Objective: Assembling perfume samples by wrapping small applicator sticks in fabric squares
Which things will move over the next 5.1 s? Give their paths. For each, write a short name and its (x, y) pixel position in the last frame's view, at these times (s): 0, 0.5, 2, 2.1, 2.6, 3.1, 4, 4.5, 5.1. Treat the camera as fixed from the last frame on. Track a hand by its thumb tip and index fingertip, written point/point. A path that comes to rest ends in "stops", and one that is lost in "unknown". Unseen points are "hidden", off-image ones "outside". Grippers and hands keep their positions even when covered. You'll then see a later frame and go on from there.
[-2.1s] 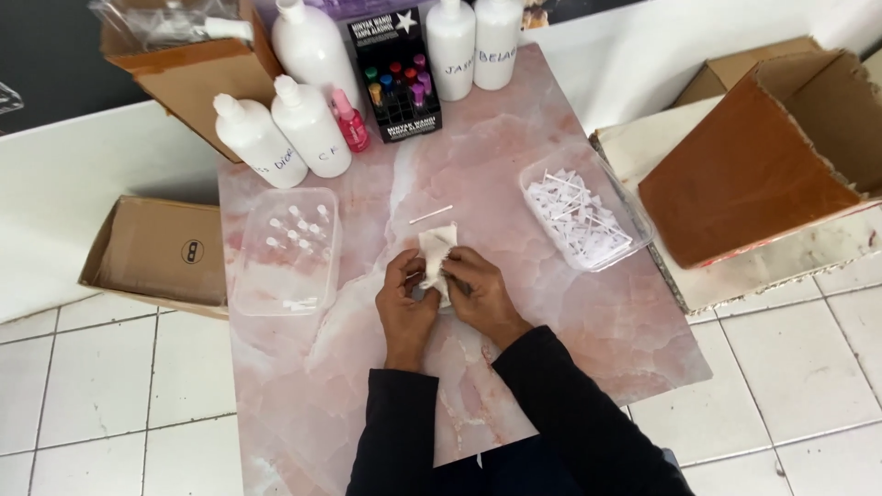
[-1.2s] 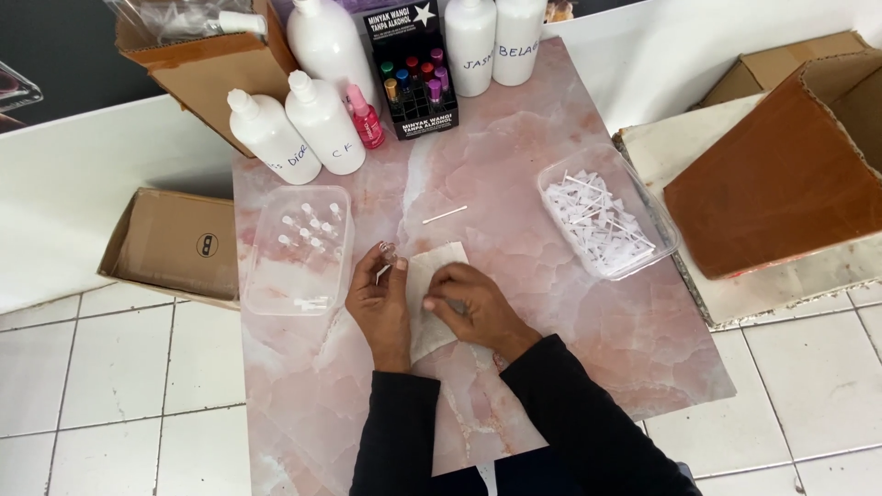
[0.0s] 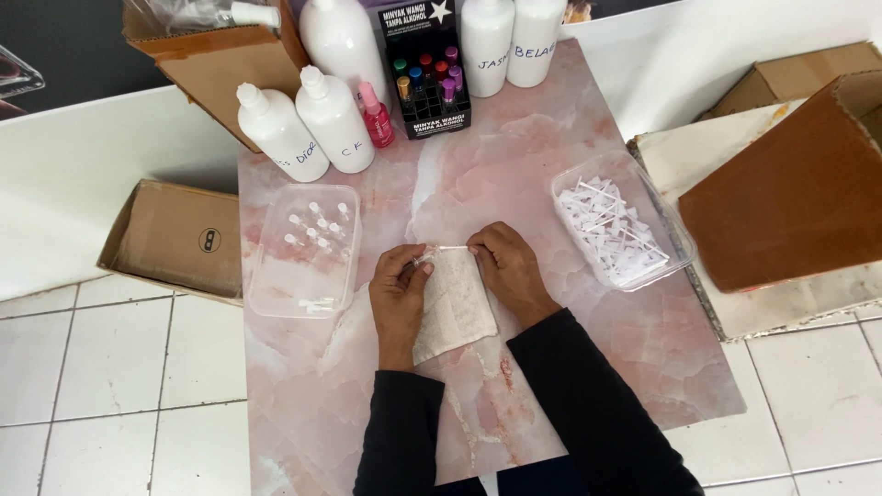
white cotton swab stick: (458, 248) (445, 262) (441, 272) (443, 272) (441, 266) stops
left hand: (430, 263)/(423, 247) (434, 268)/(426, 249) (446, 273)/(415, 237) (447, 274)/(414, 237) (446, 272)/(417, 238) (434, 266)/(426, 243) (425, 266)/(417, 247) (404, 263)/(397, 254) (419, 268)/(413, 247)
right hand: (473, 241)/(467, 248) (464, 255)/(458, 256) (448, 272)/(443, 272) (448, 272)/(443, 274) (453, 270)/(442, 271) (457, 264)/(446, 266) (449, 265)/(443, 265) stops

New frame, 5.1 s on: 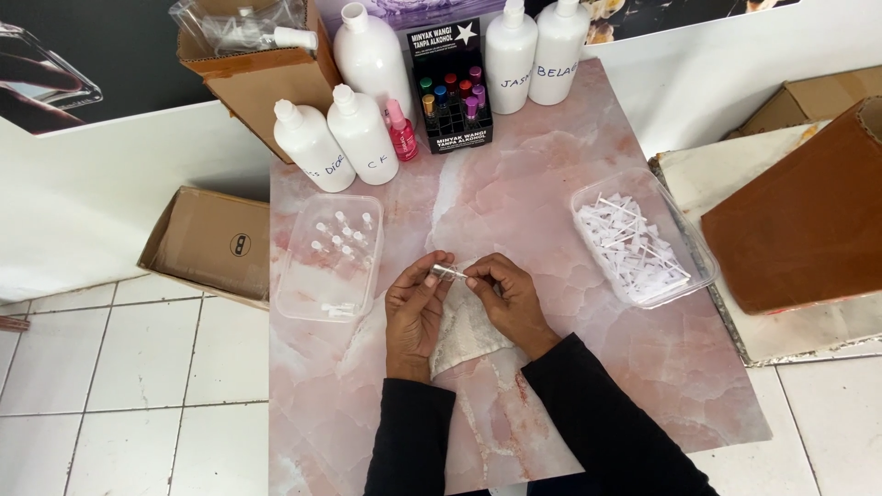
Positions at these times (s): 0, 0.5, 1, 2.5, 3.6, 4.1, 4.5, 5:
left hand: (437, 278)/(432, 257) (438, 275)/(428, 265) (436, 273)/(429, 257) (443, 280)/(434, 263) (460, 281)/(447, 257) (445, 274)/(435, 260) (423, 273)/(413, 260) (442, 277)/(431, 259)

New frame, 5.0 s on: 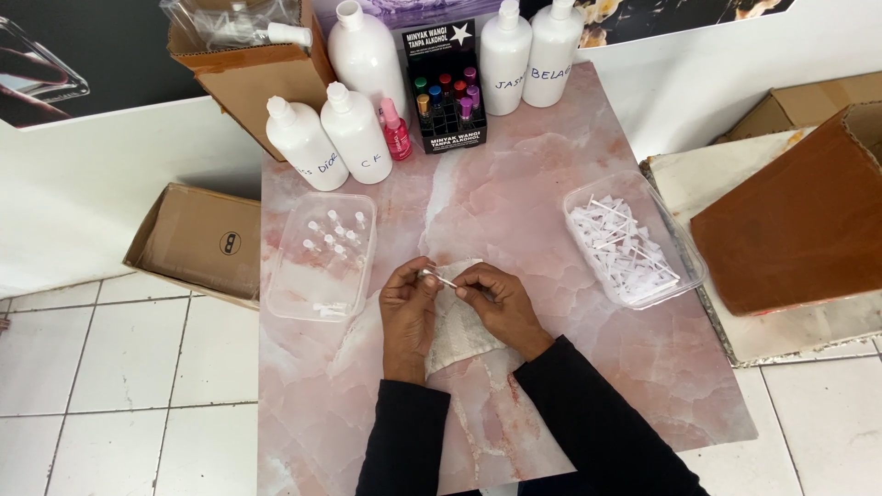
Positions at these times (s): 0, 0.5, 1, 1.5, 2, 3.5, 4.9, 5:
small clear glass vial: (427, 273) (432, 272) (452, 274) (437, 268) (430, 267) (434, 268) (419, 273) (421, 275)
white cotton swab stick: (445, 281) (493, 257) (491, 266) (465, 270) (446, 274) (449, 277) (444, 285) (445, 287)
left hand: (435, 278)/(424, 260) (427, 272)/(417, 268) (447, 276)/(439, 271) (437, 271)/(422, 259) (439, 276)/(423, 259) (429, 273)/(429, 246) (416, 273)/(414, 259) (418, 273)/(417, 262)
right hand: (456, 288)/(449, 287) (476, 267)/(477, 264) (473, 273)/(475, 270) (457, 285)/(460, 260) (458, 283)/(452, 274) (458, 285)/(449, 279) (459, 290)/(450, 287) (459, 292)/(451, 290)

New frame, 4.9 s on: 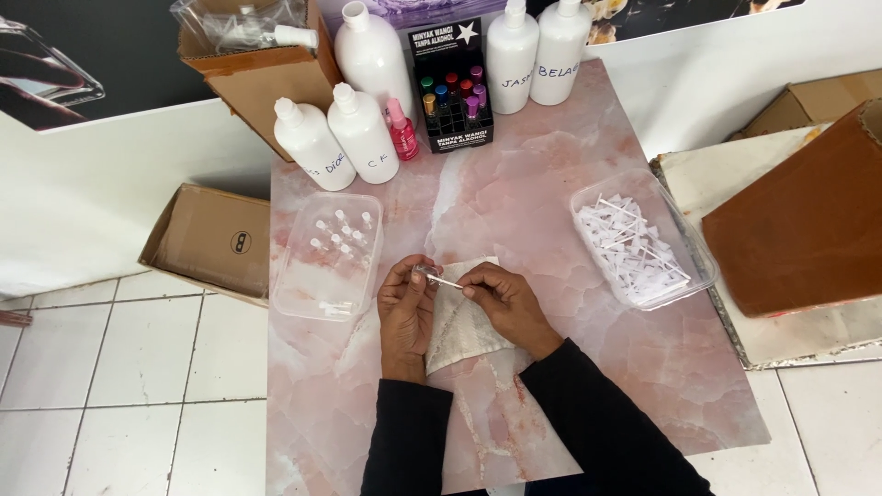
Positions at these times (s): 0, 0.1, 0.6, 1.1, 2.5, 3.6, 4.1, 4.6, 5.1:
left hand: (421, 272)/(420, 257) (423, 271)/(422, 260) (428, 279)/(426, 246) (420, 271)/(420, 261) (403, 270)/(418, 252) (429, 281)/(424, 246) (425, 275)/(421, 262) (436, 284)/(433, 256) (441, 272)/(431, 273)

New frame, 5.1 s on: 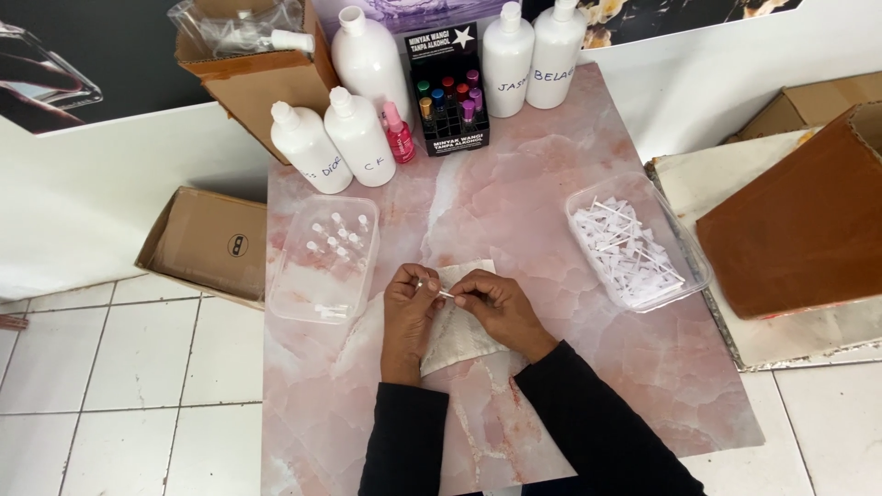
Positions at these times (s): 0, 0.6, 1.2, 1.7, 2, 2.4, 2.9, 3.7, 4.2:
small clear glass vial: (426, 285) (427, 278) (437, 273) (433, 280) (439, 274) (436, 274) (431, 276) (445, 275) (439, 273)
left hand: (438, 275)/(428, 276) (423, 276)/(423, 264) (435, 279)/(433, 256) (445, 279)/(437, 264) (442, 278)/(435, 260) (444, 276)/(438, 257) (435, 278)/(425, 259) (454, 289)/(437, 261) (447, 284)/(431, 257)
right hand: (455, 298)/(448, 296) (460, 291)/(451, 290) (461, 286)/(453, 285) (471, 281)/(459, 286) (464, 286)/(458, 285) (469, 280)/(458, 285) (460, 288)/(456, 285) (469, 280)/(457, 282) (464, 285)/(455, 281)

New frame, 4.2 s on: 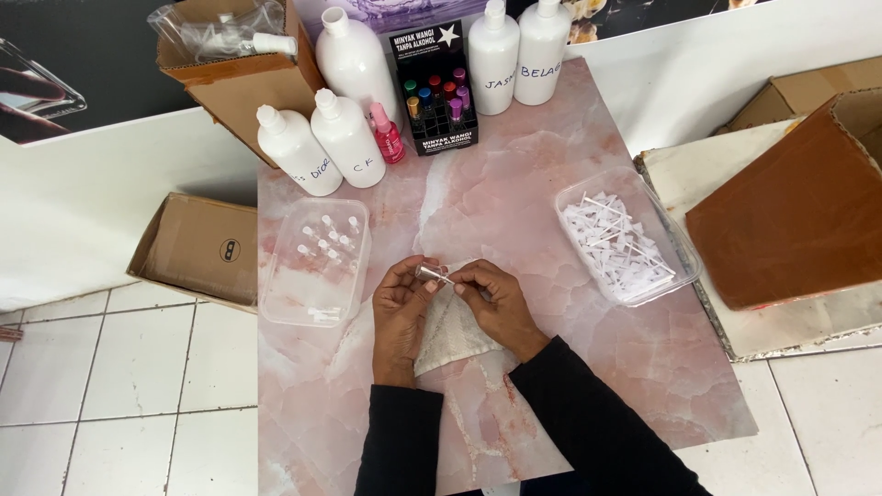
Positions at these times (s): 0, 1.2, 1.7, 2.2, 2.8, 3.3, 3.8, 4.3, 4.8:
small clear glass vial: (430, 273) (434, 275) (423, 270) (428, 274) (425, 272) (399, 267) (408, 271) (406, 267) (425, 270)
white cotton swab stick: (441, 277) (445, 280) (446, 280) (445, 274) (440, 280) (459, 262) (444, 275) stops
left hand: (438, 283)/(421, 257) (441, 284)/(426, 259) (431, 278)/(418, 256) (438, 280)/(422, 258) (426, 278)/(418, 259) (382, 269)/(385, 262) (399, 268)/(399, 259) (407, 272)/(402, 252) (427, 275)/(423, 249)
right hand: (455, 284)/(446, 280) (457, 280)/(447, 278) (457, 281)/(452, 277) (459, 278)/(451, 280) (454, 284)/(447, 286) (470, 271)/(463, 269) (463, 277)/(450, 275) (459, 282)/(448, 285) (454, 283)/(442, 286)

